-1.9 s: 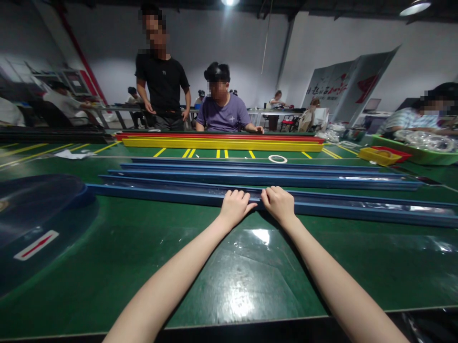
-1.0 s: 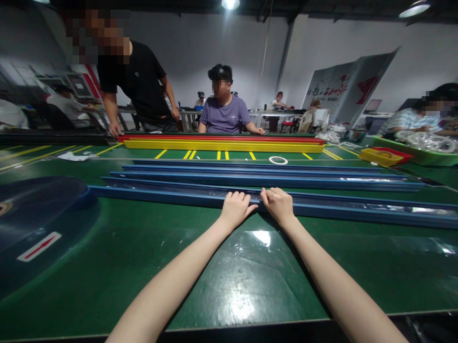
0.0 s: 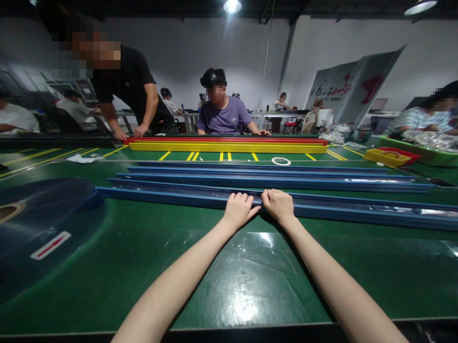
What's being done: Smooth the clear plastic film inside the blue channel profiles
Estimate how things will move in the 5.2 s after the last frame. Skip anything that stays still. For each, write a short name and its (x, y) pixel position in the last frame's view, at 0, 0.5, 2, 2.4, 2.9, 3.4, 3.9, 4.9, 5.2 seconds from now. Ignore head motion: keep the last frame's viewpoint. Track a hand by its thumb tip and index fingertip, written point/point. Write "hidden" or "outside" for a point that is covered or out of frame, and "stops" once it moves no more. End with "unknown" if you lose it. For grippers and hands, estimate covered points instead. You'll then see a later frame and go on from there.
blue channel profile lined with clear film: (281, 205) (281, 205) (288, 205) (288, 205) (288, 205) (288, 205) (291, 204) stops
right hand: (265, 192)/(267, 200) (266, 193)/(269, 200) (285, 193)/(288, 203) (285, 193)/(287, 203) (285, 193)/(287, 203) (285, 193)/(286, 202) (267, 194)/(271, 202) stops

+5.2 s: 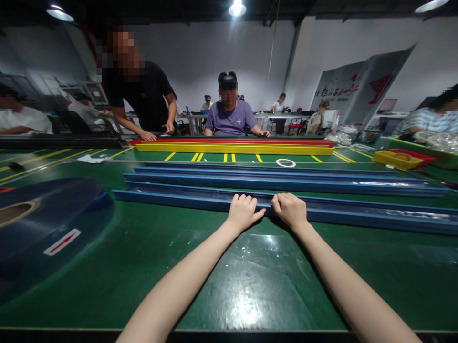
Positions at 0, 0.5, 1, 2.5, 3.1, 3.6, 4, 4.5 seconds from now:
blue channel profile lined with clear film: (298, 208) (298, 208) (299, 208) (311, 209) stops
right hand: (275, 197)/(278, 205) (275, 196)/(278, 204) (277, 196)/(280, 204) (293, 197)/(297, 205) stops

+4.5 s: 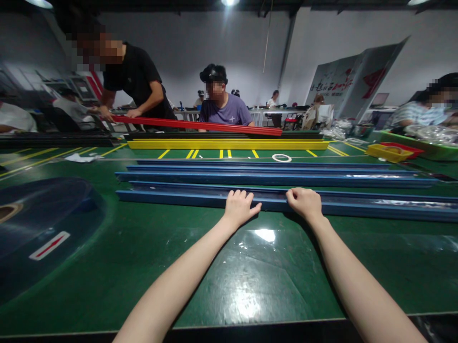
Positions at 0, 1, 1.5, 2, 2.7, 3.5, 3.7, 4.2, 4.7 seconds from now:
blue channel profile lined with clear film: (307, 202) (310, 202) (310, 203) (310, 203) (326, 204) stops
right hand: (289, 191)/(291, 199) (267, 190)/(271, 198) (265, 192)/(268, 200) (268, 191)/(271, 199) (289, 191)/(291, 199) (288, 190)/(290, 199) (288, 191)/(290, 200) (275, 191)/(279, 200) (272, 190)/(276, 200)

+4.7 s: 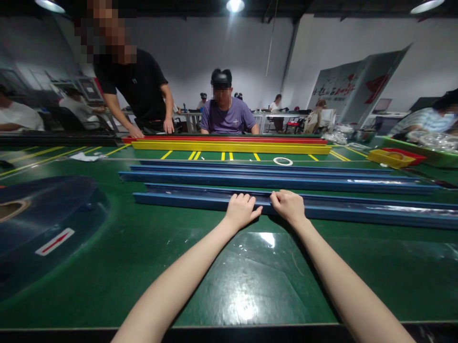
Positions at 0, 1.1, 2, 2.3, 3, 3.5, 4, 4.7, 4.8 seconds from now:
blue channel profile lined with clear film: (328, 209) (332, 209) (337, 210) stops

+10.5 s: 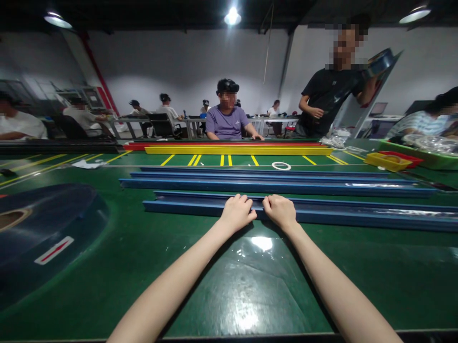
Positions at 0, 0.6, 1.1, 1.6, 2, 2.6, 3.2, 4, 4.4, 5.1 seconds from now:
blue channel profile lined with clear film: (338, 213) (341, 217) (337, 217) (337, 217) (332, 216) (327, 216) (327, 219) (331, 221) (330, 221) (334, 224)
left hand: (253, 210)/(249, 209) (230, 217)/(226, 213) (228, 216)/(223, 214) (228, 217)/(223, 213) (216, 216)/(211, 212) (212, 216)/(205, 211) (216, 220)/(207, 216) (203, 220)/(197, 216) (201, 220)/(194, 217) (208, 224)/(200, 221)
right hand: (266, 198)/(268, 206) (277, 202)/(280, 212) (277, 203)/(281, 212) (273, 202)/(279, 212) (254, 205)/(262, 214) (246, 200)/(252, 211) (251, 203)/(257, 214) (250, 206)/(256, 217) (242, 206)/(248, 216) (250, 206)/(257, 218)

